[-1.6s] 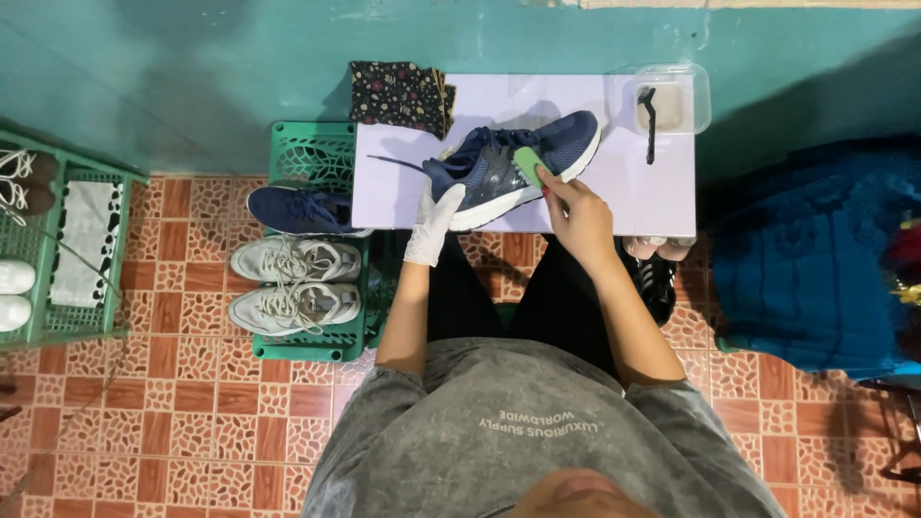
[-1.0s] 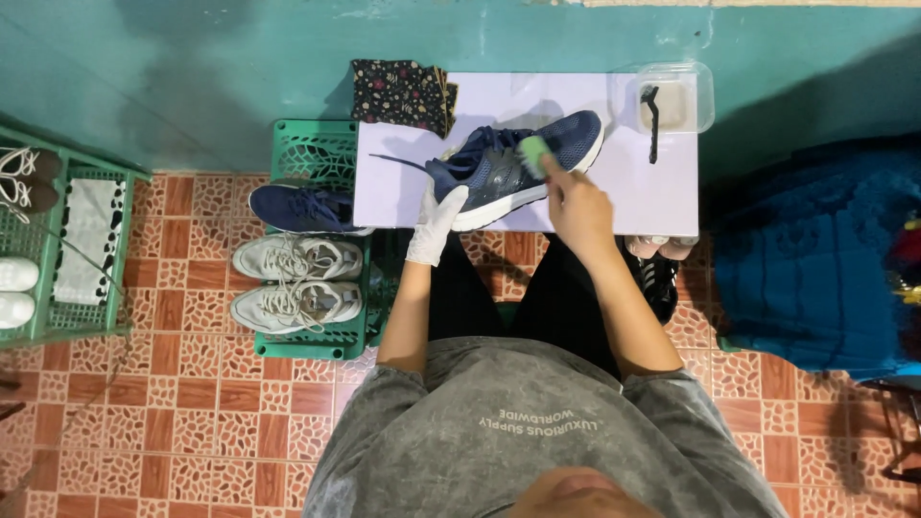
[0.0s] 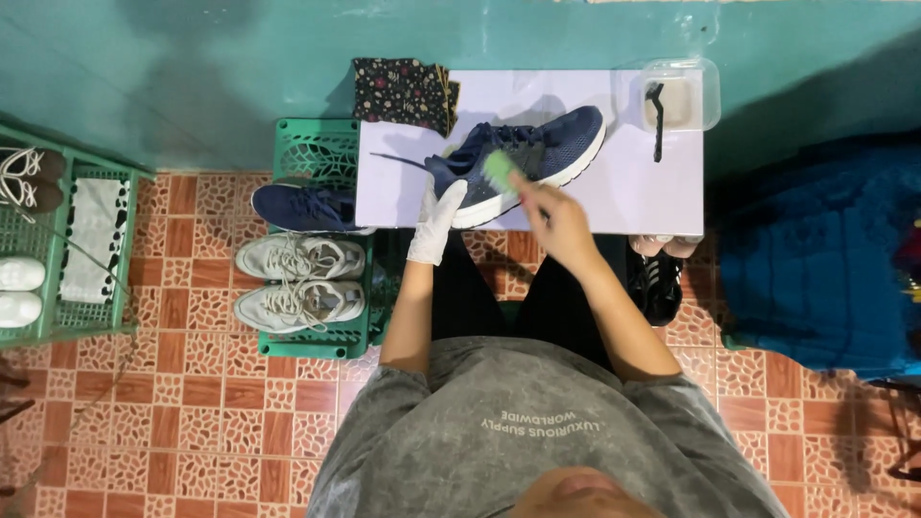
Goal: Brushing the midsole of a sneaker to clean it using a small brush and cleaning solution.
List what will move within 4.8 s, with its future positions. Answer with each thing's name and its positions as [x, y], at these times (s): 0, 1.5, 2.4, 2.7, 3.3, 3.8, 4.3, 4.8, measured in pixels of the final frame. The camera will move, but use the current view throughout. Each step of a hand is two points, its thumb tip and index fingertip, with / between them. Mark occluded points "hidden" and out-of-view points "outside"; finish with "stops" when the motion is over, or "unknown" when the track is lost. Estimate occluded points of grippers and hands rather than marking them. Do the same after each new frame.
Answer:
green scrub brush: [507, 177] [550, 181] [480, 198] [461, 204] [461, 218] [485, 210] [519, 195] [687, 130]
left hand: [470, 172]/[460, 157] [467, 174]/[452, 156] [436, 183]/[474, 171] [440, 191]/[471, 176] [453, 193]/[472, 176] [465, 198]/[473, 178] [478, 195]/[477, 173] [483, 201]/[473, 176]
right hand: [527, 201]/[513, 181] [563, 214]/[552, 188] [498, 224]/[481, 200] [482, 230]/[466, 213] [479, 242]/[466, 226] [502, 239]/[493, 228] [539, 216]/[532, 209] [687, 158]/[699, 136]

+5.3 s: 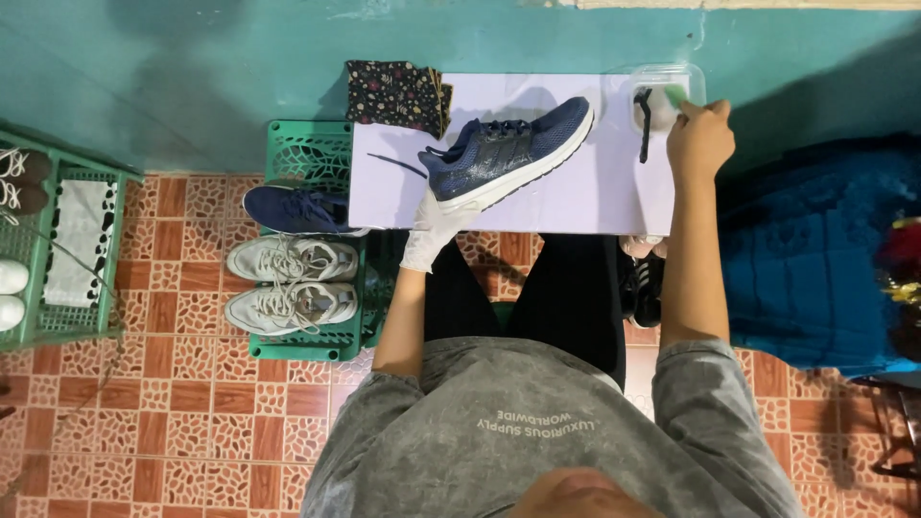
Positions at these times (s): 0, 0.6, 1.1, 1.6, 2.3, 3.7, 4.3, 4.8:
green scrub brush: [678, 99] [683, 101] [690, 117] [681, 127] [508, 200] [518, 188] [491, 204] [567, 167]
left hand: [478, 201]/[462, 176] [482, 204]/[460, 176] [484, 206]/[458, 176] [484, 211]/[456, 179] [477, 203]/[450, 175] [481, 201]/[455, 173] [488, 194]/[456, 175] [460, 193]/[435, 162]
right hand: [684, 124]/[682, 114] [694, 131]/[702, 98] [681, 156]/[687, 127] [680, 161]/[689, 131] [525, 229]/[514, 211] [542, 219]/[529, 203] [518, 234]/[513, 224] [577, 204]/[568, 180]

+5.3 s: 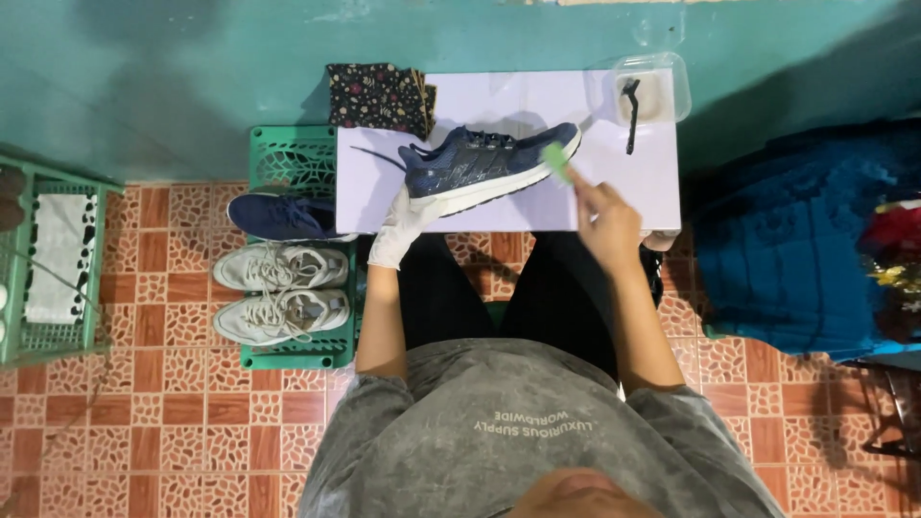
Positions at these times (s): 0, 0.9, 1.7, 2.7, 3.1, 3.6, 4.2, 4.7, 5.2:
navy sneaker with white midsole: [486, 167] [488, 169] [498, 206] [486, 205] [487, 212] [479, 215] [473, 214] [477, 218] [481, 224]
green scrub brush: [560, 164] [578, 150] [537, 223] [537, 243] [520, 269] [538, 256] [530, 260] [537, 256] [548, 241]
left hand: [447, 198]/[412, 159] [449, 202]/[417, 161] [505, 239]/[444, 177] [513, 258]/[416, 198] [519, 262]/[421, 195] [515, 252]/[463, 191] [516, 252]/[450, 191] [531, 259]/[448, 192] [535, 274]/[456, 193]
right hand: [577, 197]/[566, 175] [591, 183]/[585, 154] [552, 257]/[539, 231] [558, 275]/[544, 252] [553, 286]/[537, 271] [562, 288]/[543, 269] [560, 279]/[542, 256] [560, 291]/[545, 268] [566, 278]/[551, 259]

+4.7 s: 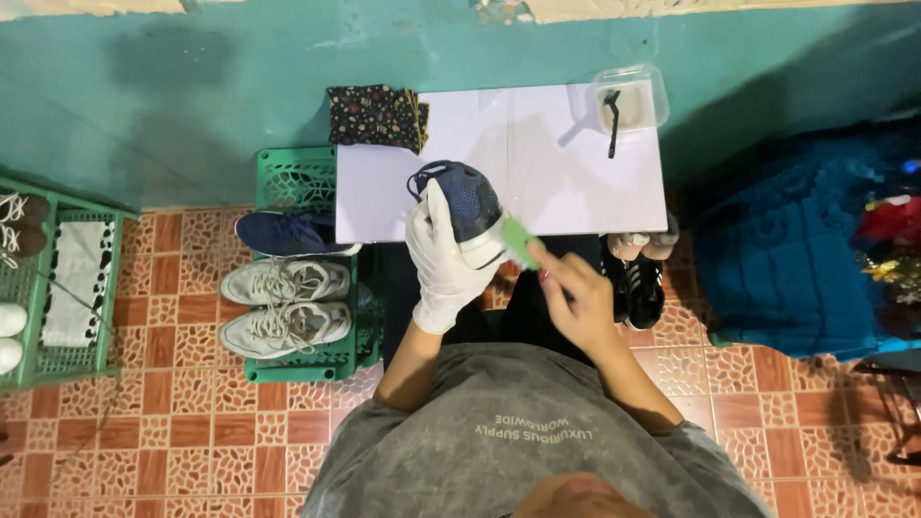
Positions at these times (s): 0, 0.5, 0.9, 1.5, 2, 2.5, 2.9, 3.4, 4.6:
navy sneaker with white midsole: [463, 209] [467, 214] [467, 217] [468, 218] [460, 214] [464, 218] [460, 206] [481, 189] [507, 168]
green scrub brush: [522, 245] [533, 231] [525, 243] [521, 247] [520, 251] [489, 263] [555, 216] [582, 229] [597, 216]
left hand: [517, 248]/[434, 184] [520, 261]/[442, 185] [520, 256]/[449, 184] [517, 263]/[455, 184] [505, 243]/[445, 180] [520, 264]/[456, 183] [523, 247]/[464, 160] [555, 204]/[563, 167] [504, 197]/[470, 176]
right hand: [546, 277]/[530, 255] [552, 266]/[536, 248] [546, 271]/[531, 256] [548, 270]/[527, 253] [548, 275]/[527, 263] [521, 276]/[498, 268] [573, 248]/[559, 224] [594, 256]/[588, 231] [605, 244]/[599, 220]

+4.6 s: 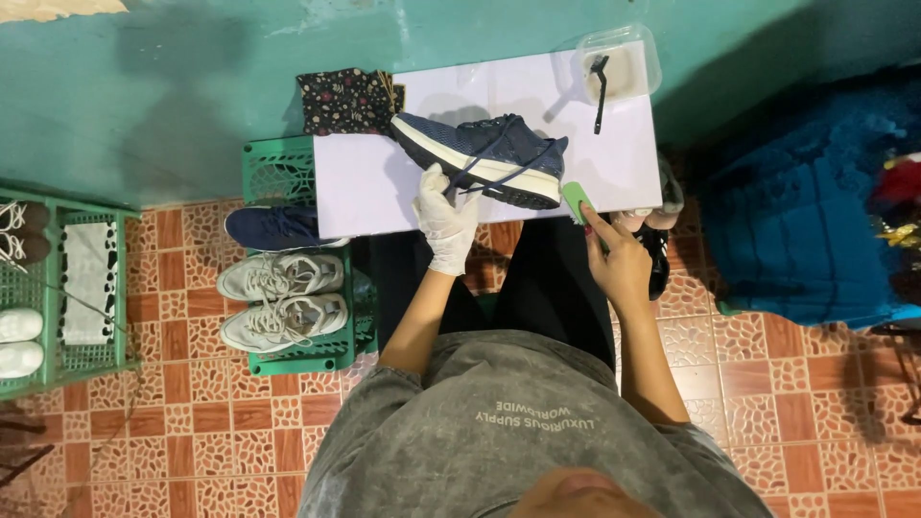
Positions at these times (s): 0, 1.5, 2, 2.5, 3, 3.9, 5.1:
navy sneaker with white midsole: [482, 157] [502, 166] [502, 173] [499, 174] [503, 179] [503, 190] [502, 181]
green scrub brush: [578, 204] [631, 76] [634, 93] [587, 162] [578, 159] [570, 161] [494, 219]
left hand: [481, 188]/[443, 169] [460, 219]/[445, 193] [458, 229]/[452, 205] [460, 231]/[453, 206] [457, 232]/[452, 212] [451, 230]/[457, 222] [458, 230]/[448, 204]
right hand: [588, 233]/[580, 208] [645, 93]/[636, 76] [641, 129]/[642, 104] [590, 203]/[583, 181] [587, 186]/[583, 166] [580, 195]/[573, 172] [521, 240]/[509, 225]

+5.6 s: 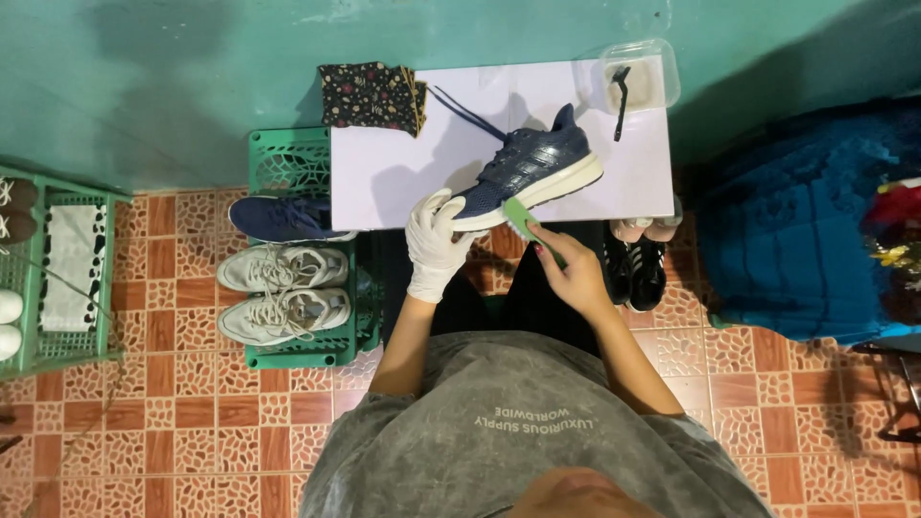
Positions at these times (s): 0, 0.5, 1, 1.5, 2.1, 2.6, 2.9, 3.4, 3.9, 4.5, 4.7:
green scrub brush: [522, 223] [546, 217] [572, 212] [596, 206] [587, 202] [622, 186] [621, 188] [567, 214] [547, 213] [542, 216] [556, 201]
left hand: [480, 226]/[463, 200] [478, 235]/[462, 205] [478, 231]/[463, 205] [479, 223]/[469, 197] [479, 228]/[471, 197] [482, 222]/[471, 196] [481, 222]/[470, 197] [486, 228]/[475, 199] [471, 220]/[452, 208] [468, 221]/[443, 210] [468, 222]/[445, 211]
right hand: [542, 246]/[535, 226] [789, 314]/[793, 299] [738, 269]/[749, 265] [608, 228]/[600, 220] [595, 221]/[603, 219] [629, 207]/[627, 201] [631, 208]/[627, 204] [582, 222]/[589, 214] [565, 227]/[568, 219] [557, 232]/[568, 223] [561, 225]/[574, 215]

